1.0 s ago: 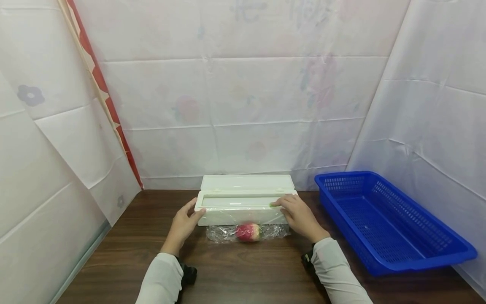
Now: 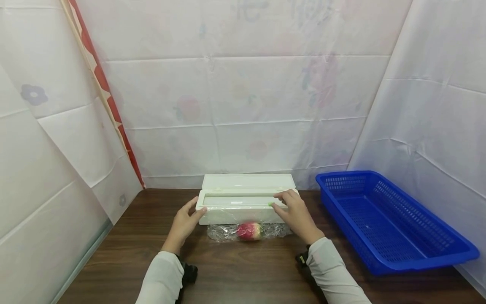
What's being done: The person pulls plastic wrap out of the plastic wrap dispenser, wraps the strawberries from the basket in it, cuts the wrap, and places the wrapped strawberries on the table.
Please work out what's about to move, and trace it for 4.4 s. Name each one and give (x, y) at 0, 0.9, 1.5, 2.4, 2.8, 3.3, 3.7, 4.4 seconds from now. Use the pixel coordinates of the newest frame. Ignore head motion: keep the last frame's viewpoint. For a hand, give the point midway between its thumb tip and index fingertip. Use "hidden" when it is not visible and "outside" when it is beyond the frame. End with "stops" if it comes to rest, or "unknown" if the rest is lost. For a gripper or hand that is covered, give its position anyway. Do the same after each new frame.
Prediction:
green slide cutter: (271, 204) (272, 203) (270, 203) (266, 203) (264, 204) (259, 203) stops
right hand: (267, 202) (264, 206) (263, 208) (260, 208) (259, 207) (257, 207) (256, 207) (252, 202)

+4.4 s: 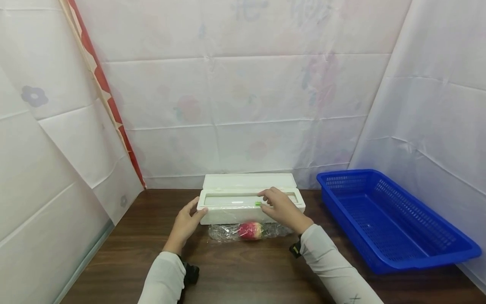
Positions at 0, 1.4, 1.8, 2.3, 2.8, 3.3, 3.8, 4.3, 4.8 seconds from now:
green slide cutter: (258, 203) (257, 204) (256, 204) (254, 203) (252, 204) (246, 203) stops
right hand: (253, 202) (249, 207) (248, 207) (247, 207) (246, 207) (244, 207) (244, 205) (239, 204) (237, 207)

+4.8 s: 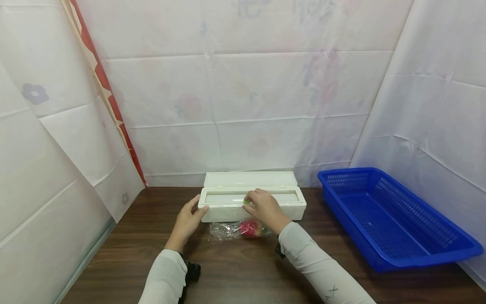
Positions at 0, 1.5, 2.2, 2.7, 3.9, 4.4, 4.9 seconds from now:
green slide cutter: (246, 202) (236, 202) (236, 202) (236, 202) (230, 202) stops
right hand: (238, 205) (232, 204) (232, 201) (228, 205) (225, 205) (224, 205) (220, 205)

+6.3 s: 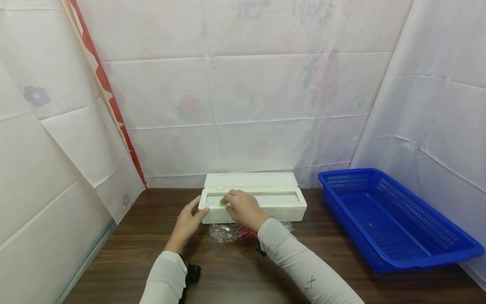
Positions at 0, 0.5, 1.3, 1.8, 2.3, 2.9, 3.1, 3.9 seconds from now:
green slide cutter: (223, 203) (221, 204) (218, 203) (218, 204) (217, 204) (213, 204) stops
right hand: (217, 206) (216, 205) (212, 204) (209, 206) (208, 206) (206, 205) stops

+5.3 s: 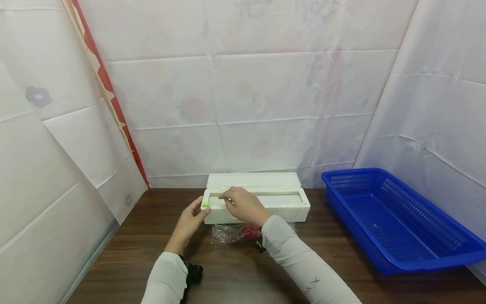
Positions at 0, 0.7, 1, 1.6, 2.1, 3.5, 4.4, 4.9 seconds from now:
red strawberry: (252, 231) (252, 231) (252, 231) (252, 231) (257, 230) (259, 245) stops
clear plastic wrap sheet: (238, 232) (238, 232) (238, 232) (238, 232) (254, 228) (256, 240) (259, 245) (260, 246)
left hand: (199, 203) (198, 201) (200, 197) (229, 208) (245, 229) (247, 247) (247, 250) (247, 245)
right hand: (214, 199) (250, 199) (257, 202) (254, 220) (255, 225) (257, 245) (257, 247) (255, 241)

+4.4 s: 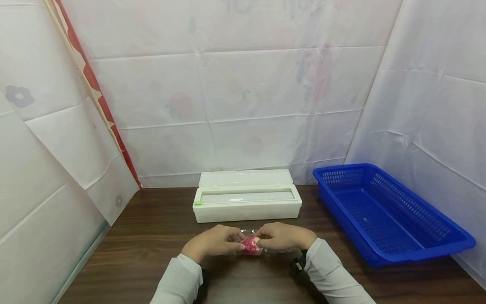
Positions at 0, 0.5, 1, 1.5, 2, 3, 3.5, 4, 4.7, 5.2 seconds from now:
left hand: (239, 247) (239, 243) (235, 241) (231, 239) (233, 233) (244, 241) (246, 239) (243, 235) stops
right hand: (249, 244) (247, 238) (248, 245) (247, 242) (247, 240) (248, 240) (250, 236) (247, 229) (247, 242) (247, 242)

